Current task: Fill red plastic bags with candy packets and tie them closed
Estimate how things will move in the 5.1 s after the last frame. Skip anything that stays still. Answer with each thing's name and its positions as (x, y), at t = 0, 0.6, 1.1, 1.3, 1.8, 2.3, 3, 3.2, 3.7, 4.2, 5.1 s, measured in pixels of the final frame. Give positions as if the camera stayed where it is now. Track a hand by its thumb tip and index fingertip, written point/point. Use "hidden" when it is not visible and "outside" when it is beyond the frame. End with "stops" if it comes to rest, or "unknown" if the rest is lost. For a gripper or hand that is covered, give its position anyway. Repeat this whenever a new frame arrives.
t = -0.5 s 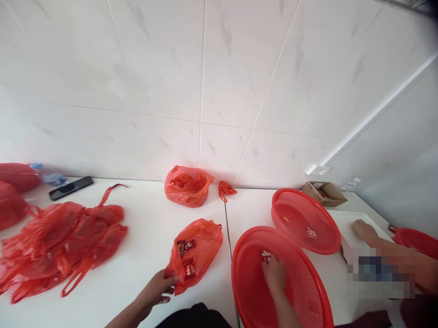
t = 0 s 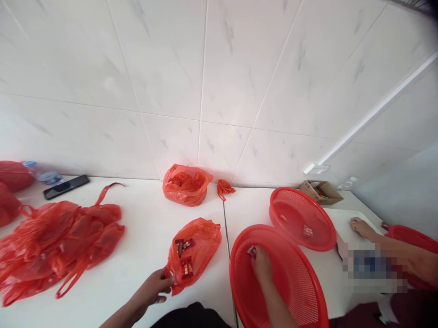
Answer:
red plastic bag: (194, 251) (194, 250) (192, 247) (190, 243) (195, 222) (192, 236) (195, 234) (198, 236) (189, 244) (194, 240) (195, 278)
red and white candy packet: (252, 251) (232, 245) (184, 255) (184, 255) hidden hidden hidden hidden hidden hidden hidden
left hand: (178, 278)/(173, 279) (180, 271)/(179, 271) (177, 268)/(175, 267) (175, 248)/(174, 248) (170, 212)/(173, 202) (172, 237)/(173, 211) (174, 225)/(175, 203) (173, 232)/(179, 212) (155, 267)/(149, 232) (182, 239)/(183, 239) (184, 248)/(192, 256)
right hand: (253, 257)/(252, 250) (226, 247)/(229, 241) (213, 238)/(217, 222) (213, 232)/(214, 225) (227, 229)/(232, 236) (231, 232)/(234, 240) (230, 234)/(232, 243) (233, 234)/(232, 242) (227, 248)/(226, 241) (212, 229)/(208, 232) (227, 239)/(218, 259)

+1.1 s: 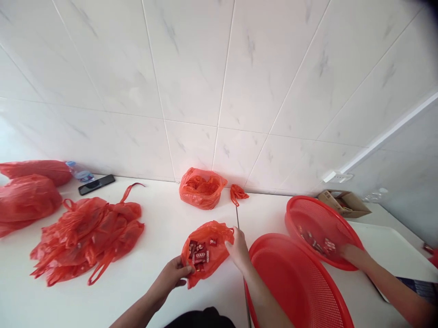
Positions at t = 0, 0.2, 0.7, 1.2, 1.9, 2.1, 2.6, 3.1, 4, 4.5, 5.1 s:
red plastic bag: (207, 250) (205, 245) (211, 225) (208, 238) (212, 236) (215, 238) (202, 245) (209, 243) (213, 282) (212, 289) (210, 279)
left hand: (194, 268)/(191, 268) (192, 249)/(191, 248) (190, 213)/(192, 203) (192, 237)/(192, 212) (194, 226)/(193, 205) (192, 232)/(196, 213) (173, 265)/(168, 231) (198, 241)/(198, 240) (203, 249)/(210, 258) (221, 263)/(221, 262) (212, 238)/(218, 240)
right hand: (227, 242)/(230, 227) (227, 236)/(227, 230) (242, 234)/(247, 242) (246, 237)/(249, 246) (246, 239)/(248, 249) (249, 240)/(248, 248) (242, 253)/(241, 247) (227, 233)/(222, 235) (246, 243)/(237, 263) (217, 242)/(216, 258) (215, 260)/(213, 251)

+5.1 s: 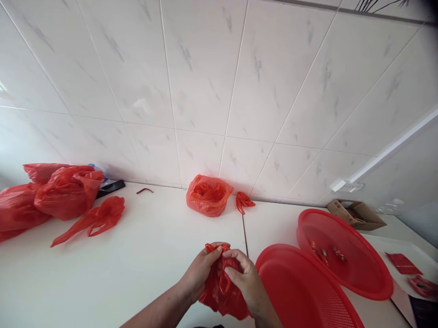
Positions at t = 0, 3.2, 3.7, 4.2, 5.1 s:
red plastic bag: (223, 286) (127, 237) stops
red plastic bag: (244, 201) (244, 201) (245, 200) (227, 233) (211, 269)
right hand: (226, 267)/(223, 258) (240, 252)/(236, 245) (241, 220)/(238, 213) (221, 270)/(217, 254) (240, 311)/(233, 295)

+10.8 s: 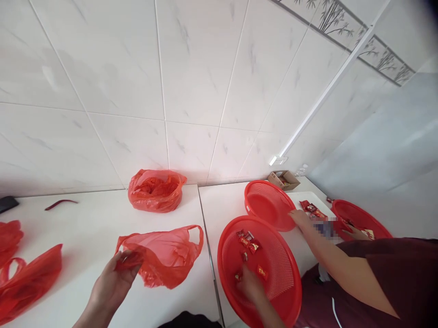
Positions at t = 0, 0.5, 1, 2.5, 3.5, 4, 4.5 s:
red plastic bag: (162, 256) (170, 261) (177, 270) (179, 271) (174, 272) stops
handful of red candy packets: (248, 241) (248, 241) (245, 244) (179, 257) stops
left hand: (127, 254)/(127, 253) (134, 261)/(137, 259) (142, 266)/(144, 264) (149, 266)/(150, 262) (146, 268)/(150, 263) (139, 266)/(138, 270) (140, 258)/(137, 265)
right hand: (244, 284)/(241, 262) (242, 260)/(249, 248) (241, 260)/(238, 258) unknown

